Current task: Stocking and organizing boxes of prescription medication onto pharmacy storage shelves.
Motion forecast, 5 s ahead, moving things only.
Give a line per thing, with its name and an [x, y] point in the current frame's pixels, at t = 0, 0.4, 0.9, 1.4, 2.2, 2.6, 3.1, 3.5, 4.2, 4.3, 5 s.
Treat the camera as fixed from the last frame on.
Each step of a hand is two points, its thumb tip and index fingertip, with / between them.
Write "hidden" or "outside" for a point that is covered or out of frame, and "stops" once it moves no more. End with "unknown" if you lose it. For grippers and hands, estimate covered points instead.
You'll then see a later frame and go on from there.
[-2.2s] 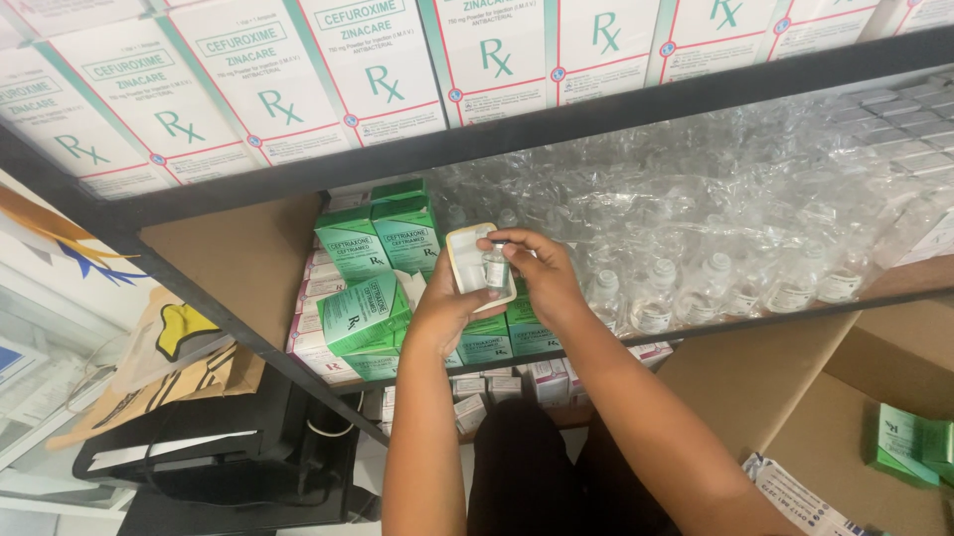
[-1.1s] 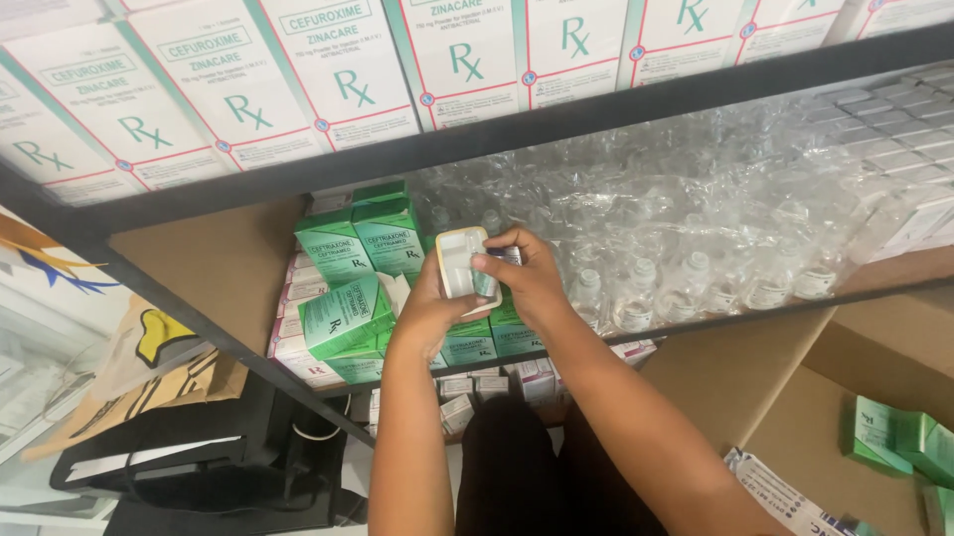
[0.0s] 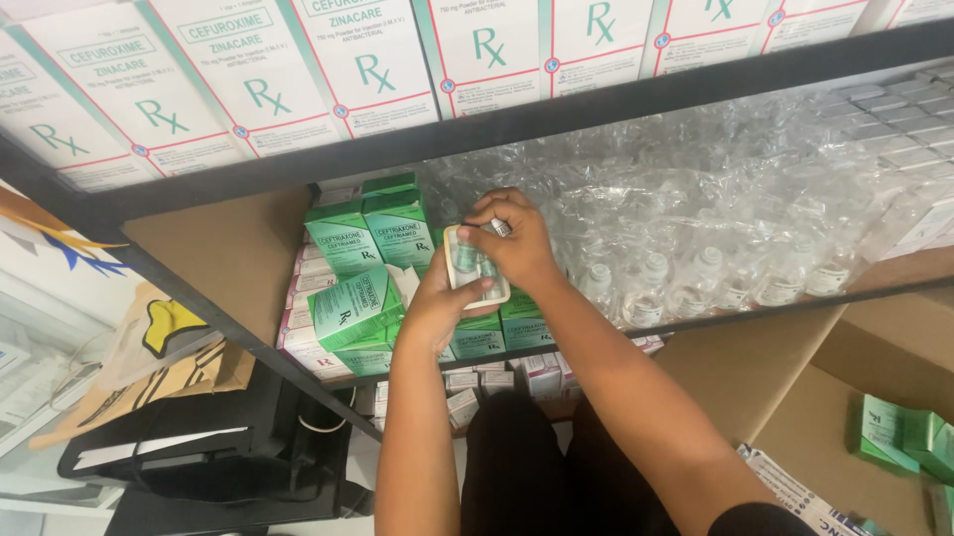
clear glass ampoule: hidden hidden hidden [480, 264] [488, 263] [487, 261] [490, 263] [489, 262] [485, 266] [485, 267] [488, 240]
folded white paper leaflet: [499, 226] hidden hidden hidden hidden [516, 223] [513, 222] [512, 222] [512, 214] [512, 213] [512, 205]
left hand: [490, 284]/[468, 237] [478, 280]/[466, 236] [478, 275]/[462, 238] [472, 271]/[458, 238] [491, 297]/[470, 237] [490, 295]/[471, 239] [494, 293]/[472, 238] [492, 293]/[470, 239] [496, 297]/[476, 236] [495, 297]/[474, 235] [492, 288]/[474, 243]
right hand: [465, 235]/[471, 224] [457, 255]/[465, 246] [489, 254]/[476, 249] [478, 248]/[466, 228] [482, 232]/[467, 215] [479, 232]/[478, 225] [472, 232]/[491, 227] [472, 231]/[489, 226] [487, 236]/[467, 217] [483, 236]/[467, 219] [478, 214]/[483, 192]

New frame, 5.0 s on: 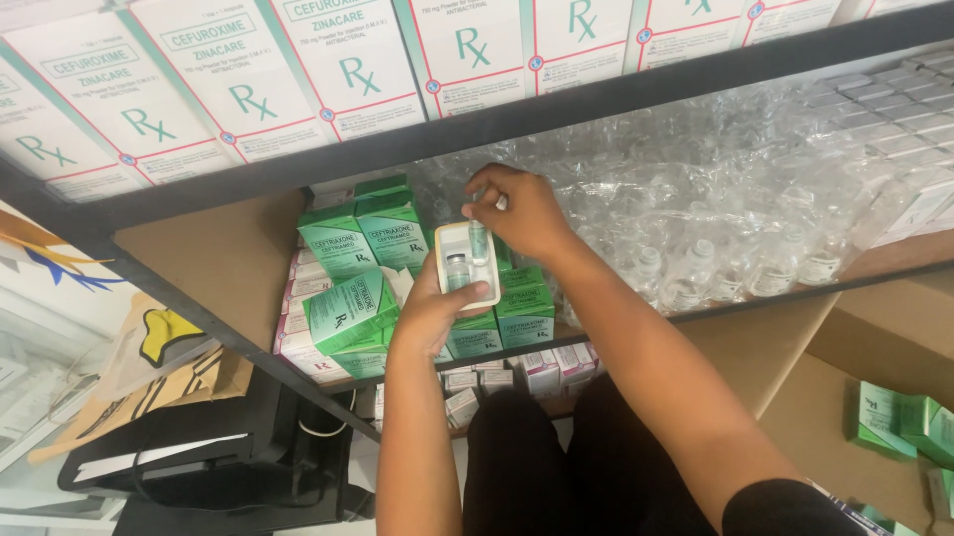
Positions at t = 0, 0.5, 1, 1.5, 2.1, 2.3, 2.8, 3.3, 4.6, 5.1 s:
white plastic medicine tray: [467, 265] [459, 263] [466, 265] [466, 270] [467, 276] [465, 281] [470, 274] [472, 269] [458, 292] [448, 298]
clear glass ampoule: [479, 238] [474, 258] [478, 270] [481, 291] hidden hidden hidden hidden hidden hidden
folded white paper leaflet: [501, 203] [492, 224] [483, 246] [473, 268] [476, 297] [466, 306] [456, 289] [457, 279] [446, 302] hidden
green ceftriaxone carton: [350, 311] [350, 311] [350, 311] [350, 311] [350, 311] [350, 311] [344, 313] [404, 299] stops
left hand: [485, 286]/[465, 242] [476, 275]/[460, 240] [479, 279]/[461, 240] [444, 268]/[472, 253] [464, 300]/[456, 243] [455, 300]/[444, 246] [384, 296]/[375, 281] [450, 317]/[432, 280] [452, 324]/[440, 271] [460, 337]/[441, 269]
right hand: [467, 213]/[471, 191] [462, 238]/[467, 220] [480, 210]/[470, 209] [495, 265]/[451, 265] [479, 282]/[456, 217] [472, 293]/[461, 264] [469, 279]/[471, 257] [472, 268]/[473, 254] [453, 293]/[470, 251] [468, 284]/[458, 275]

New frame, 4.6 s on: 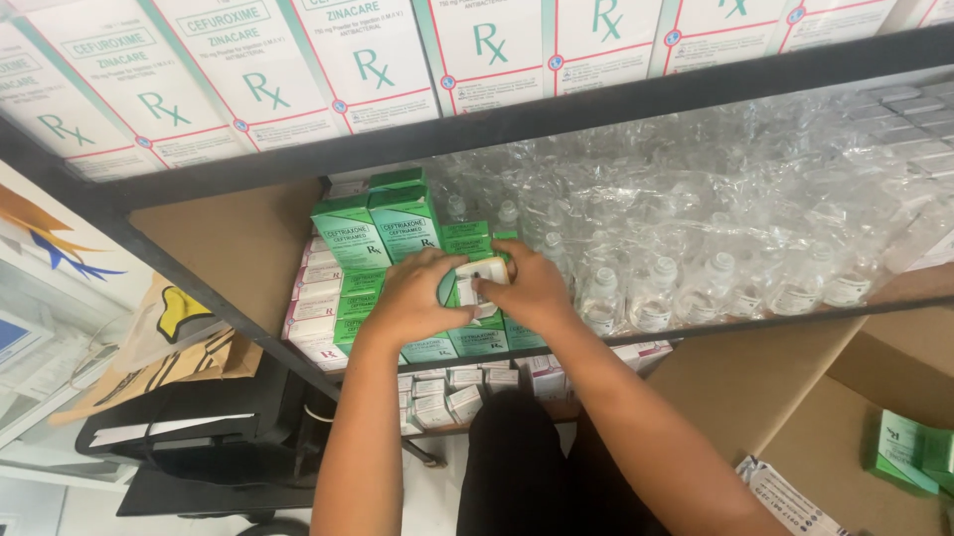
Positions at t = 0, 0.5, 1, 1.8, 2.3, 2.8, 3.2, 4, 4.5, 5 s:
left hand: [474, 316]/[465, 262] [482, 329]/[467, 260] [479, 323]/[469, 260] [474, 314]/[469, 267] [479, 322]/[466, 250] [479, 325]/[465, 254] [480, 325]/[466, 253] [481, 325]/[466, 251] [481, 324]/[468, 252] [425, 338]/[414, 267]
right hand: [477, 285]/[496, 245] [493, 277]/[483, 268] [485, 301]/[469, 287] [492, 288]/[486, 264] [478, 296]/[471, 273] [472, 300]/[466, 276] [483, 294]/[475, 277] [485, 294]/[471, 272] [483, 300]/[469, 281] [477, 300]/[474, 290]

